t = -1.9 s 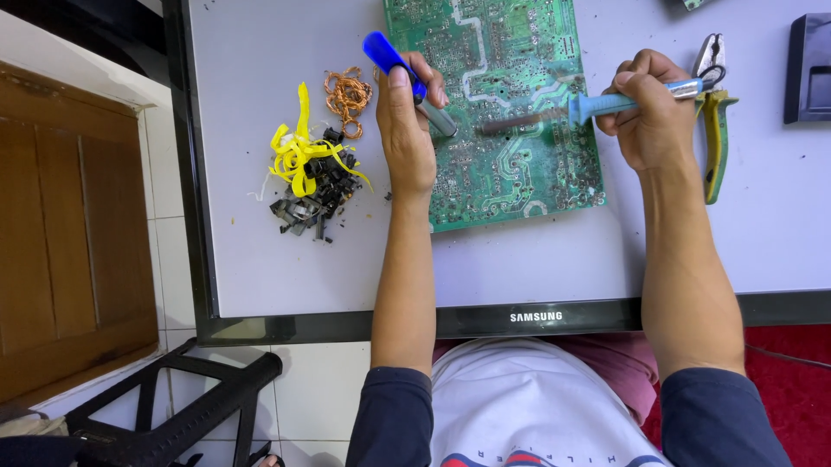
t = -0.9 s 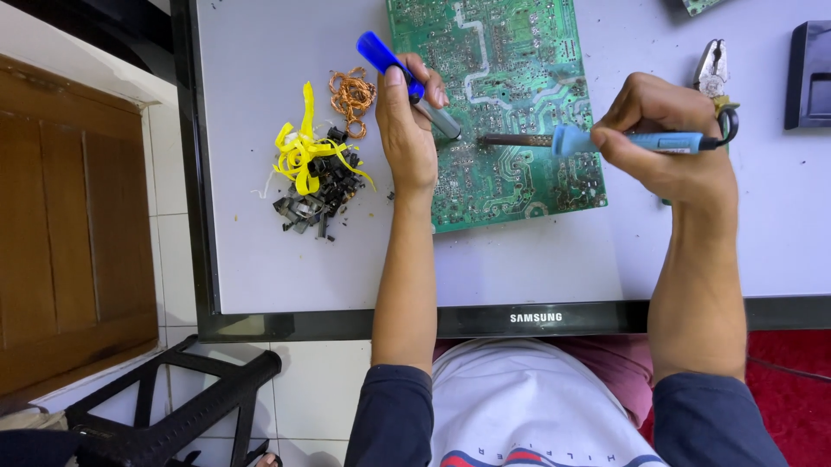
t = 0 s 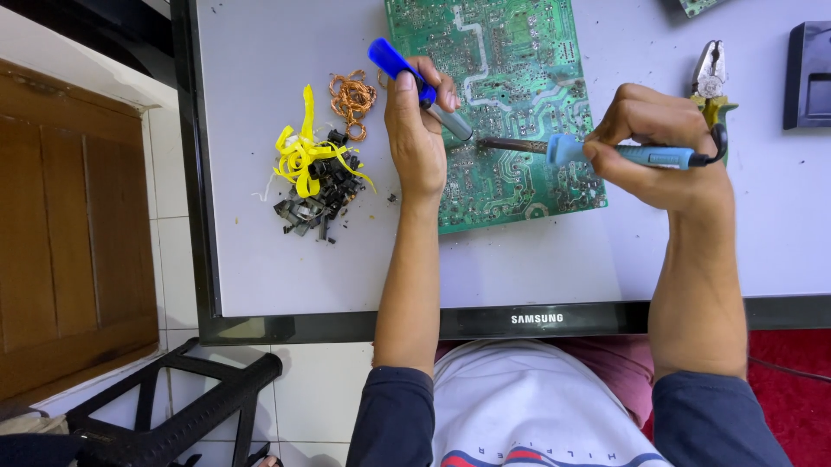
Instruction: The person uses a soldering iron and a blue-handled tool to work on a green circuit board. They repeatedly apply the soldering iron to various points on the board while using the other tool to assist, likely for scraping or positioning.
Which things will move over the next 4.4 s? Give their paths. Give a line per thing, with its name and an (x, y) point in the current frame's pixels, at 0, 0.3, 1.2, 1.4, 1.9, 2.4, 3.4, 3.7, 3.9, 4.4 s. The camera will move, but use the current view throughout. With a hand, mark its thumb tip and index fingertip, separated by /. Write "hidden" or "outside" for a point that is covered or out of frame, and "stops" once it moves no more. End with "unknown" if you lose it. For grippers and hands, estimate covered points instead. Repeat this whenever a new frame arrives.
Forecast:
light blue soldering iron: (579, 150) (588, 128) (606, 113) (592, 115) (580, 128) (583, 123) (605, 129) (606, 128) (608, 125) (573, 121)
blue and grey desoldering pump: (421, 90) (429, 90) (426, 82) (419, 87) (416, 88) (419, 86) (441, 93) (447, 93) (457, 87) (393, 92)
left hand: (405, 79)/(435, 84) (414, 81)/(445, 85) (447, 79)/(451, 74) (416, 85)/(441, 82) (411, 82)/(434, 85) (413, 78)/(440, 81) (434, 87)/(457, 89) (445, 89)/(467, 86) (487, 88)/(482, 79) (389, 81)/(416, 92)
right hand: (585, 144)/(611, 157) (611, 103)/(638, 127) (639, 85)/(656, 109) (616, 86)/(640, 109) (599, 101)/(621, 129) (608, 95)/(634, 126) (624, 105)/(645, 123) (627, 102)/(644, 122) (630, 99)/(649, 120) (597, 90)/(611, 116)

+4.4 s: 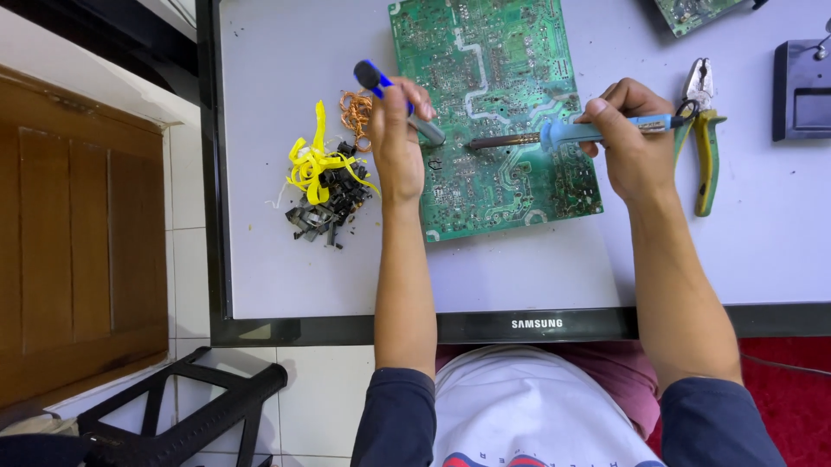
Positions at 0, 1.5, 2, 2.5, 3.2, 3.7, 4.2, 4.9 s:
light blue soldering iron: (567, 132) (526, 140) (557, 124) (564, 122) (562, 121) (560, 124) (547, 138) (525, 163)
blue and grey desoldering pump: (399, 104) (394, 110) (384, 112) (379, 111) (380, 112) (378, 112) (381, 110) (368, 114)
left hand: (394, 94)/(419, 105) (388, 102)/(417, 99) (372, 104)/(401, 101) (366, 103)/(396, 100) (367, 103)/(397, 100) (366, 104)/(396, 100) (370, 103)/(400, 98) (353, 107)/(380, 106)
right hand: (589, 103)/(603, 128) (522, 133)/(541, 143) (587, 81)/(604, 118) (596, 80)/(610, 112) (596, 80)/(609, 112) (593, 83)/(607, 117) (555, 117)/(578, 135) (523, 171)/(542, 174)

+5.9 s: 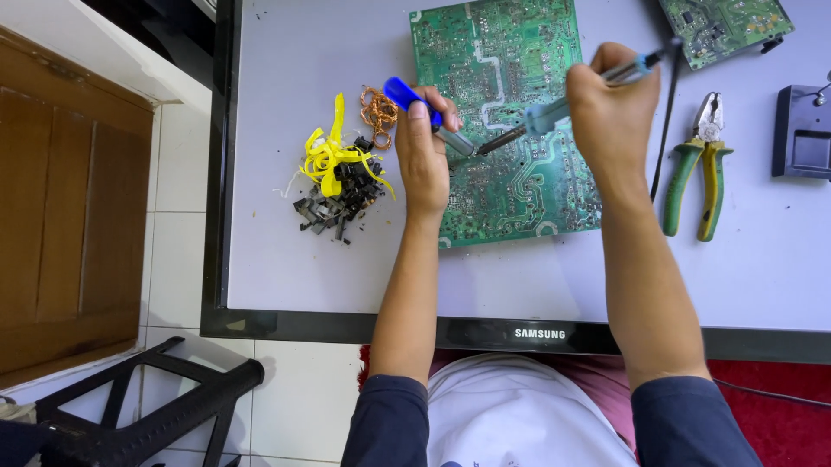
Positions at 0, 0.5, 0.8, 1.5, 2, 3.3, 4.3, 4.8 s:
light blue soldering iron: (556, 112) (598, 142) (594, 145) (580, 132) (544, 115) (585, 131) (587, 133) (592, 133)
blue and grey desoldering pump: (430, 115) (448, 111) (425, 114) (431, 113) (430, 113) (438, 94) (436, 123) (440, 124)
left hand: (419, 109)/(444, 109) (476, 118)/(470, 103) (452, 111)/(451, 107) (432, 106)/(454, 110) (430, 105)/(452, 106) (456, 91)/(448, 70) (410, 118)/(452, 128) (426, 113)/(461, 129)
right hand: (573, 73)/(585, 97) (625, 110)/(645, 139) (625, 106)/(640, 140) (623, 94)/(620, 132) (539, 82)/(575, 111) (619, 97)/(630, 132) (631, 95)/(623, 128) (637, 92)/(630, 126)

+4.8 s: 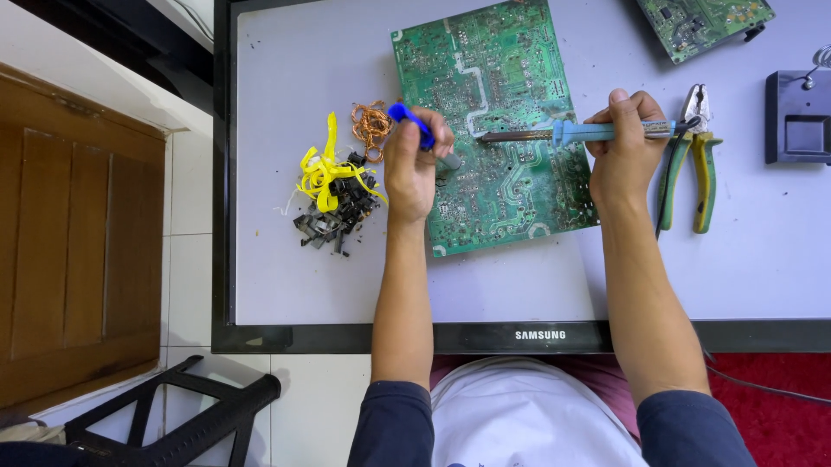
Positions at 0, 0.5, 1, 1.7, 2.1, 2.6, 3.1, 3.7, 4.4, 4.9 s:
light blue soldering iron: (578, 132) (585, 127) (581, 127) (590, 119) (594, 133) (604, 138) (558, 145) (553, 159) (557, 153) (557, 149)
blue and grey desoldering pump: (422, 135) (423, 127) (415, 123) (402, 155) (406, 151) (408, 145) (397, 138) (402, 143) (390, 130) (388, 128)
large green circuit board: (493, 126) (493, 126) (493, 126) (493, 126) (493, 126) (512, 130) stops
left hand: (407, 126)/(443, 139) (415, 120)/(443, 122) (406, 117)/(431, 118) (420, 135)/(419, 142) (424, 132)/(422, 134) (430, 129)/(421, 117) (389, 119)/(417, 116) (385, 121)/(428, 139) (406, 116)/(389, 114) (406, 115)/(391, 112)
right hand: (618, 89)/(615, 122) (633, 91)/(626, 123) (633, 89)/(620, 122) (649, 88)/(616, 115) (657, 101)/(629, 130) (684, 110)/(644, 139) (607, 112)/(585, 135) (576, 152)/(575, 166) (593, 127)/(587, 149) (597, 117)/(597, 150)

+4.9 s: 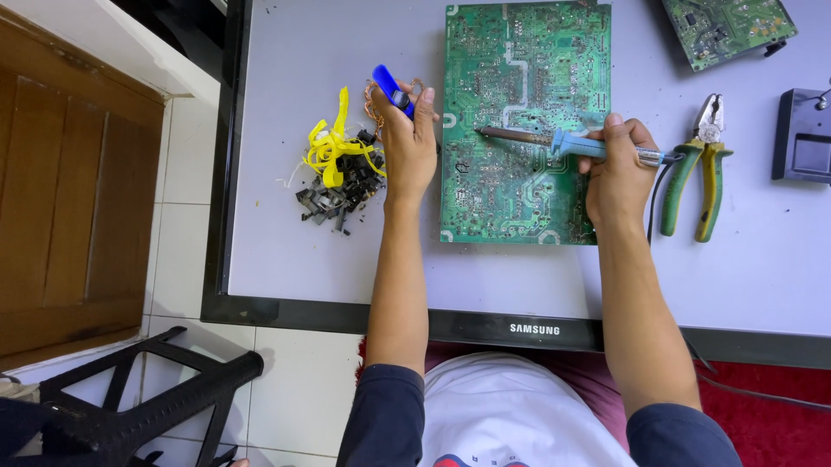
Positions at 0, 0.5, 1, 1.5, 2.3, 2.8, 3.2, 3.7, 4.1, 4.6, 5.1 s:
light blue soldering iron: (571, 144) (572, 135) (518, 92) (585, 116) (585, 130) (576, 130) (577, 129) (574, 134) (573, 137) stops
left hand: (425, 93)/(409, 89) (427, 92)/(411, 87) (413, 92)/(390, 85) (428, 88)/(401, 76) (448, 97)/(438, 79) (370, 109)/(419, 122) (413, 98)/(438, 129) (419, 96)/(436, 95) (402, 94)/(409, 90) (400, 93)/(416, 93) (386, 102)/(406, 101)
right hand: (615, 115)/(612, 148) (616, 105)/(611, 140) (535, 42)/(555, 84) (623, 79)/(624, 113) (637, 93)/(620, 123) (623, 94)/(612, 121) (627, 92)/(615, 113) (608, 102)/(610, 127) (603, 109)/(604, 133) (601, 118)/(596, 134) (594, 130)/(598, 145)

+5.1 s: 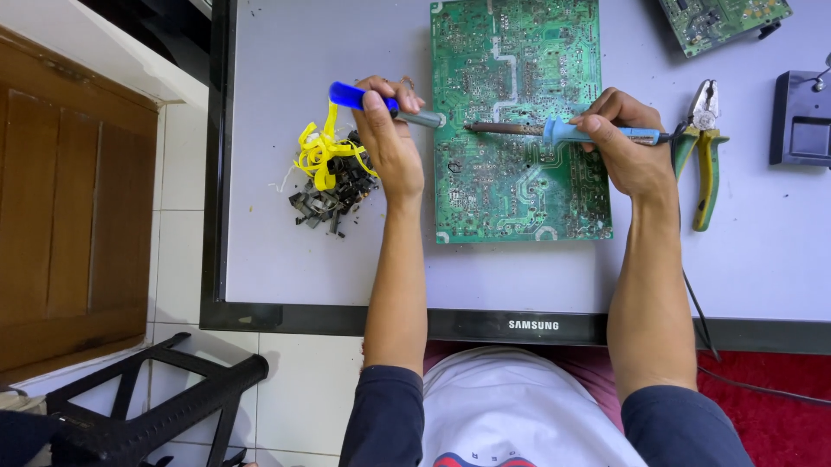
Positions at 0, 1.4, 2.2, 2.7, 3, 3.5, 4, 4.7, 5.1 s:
light blue soldering iron: (564, 132) (581, 123) (565, 126) (572, 121) (567, 124) (564, 125) (565, 125) (578, 125) (594, 117)
blue and grey desoldering pump: (387, 106) (385, 92) (410, 100) (406, 99) (396, 99) (392, 99) (401, 104) (433, 94) (423, 92)
left hand: (370, 101)/(391, 99) (403, 86)/(401, 74) (405, 91)/(432, 111) (406, 91)/(426, 93) (390, 91)/(411, 93) (386, 90)/(408, 91) (394, 100)/(414, 97) (430, 89)/(453, 89) (444, 91)/(448, 88)
right hand: (585, 120)/(589, 134) (612, 91)/(619, 116) (597, 95)/(600, 120) (608, 89)/(608, 115) (606, 94)/(601, 116) (601, 92)/(602, 116) (599, 89)/(606, 121) (617, 90)/(619, 123) (644, 81)/(635, 111)

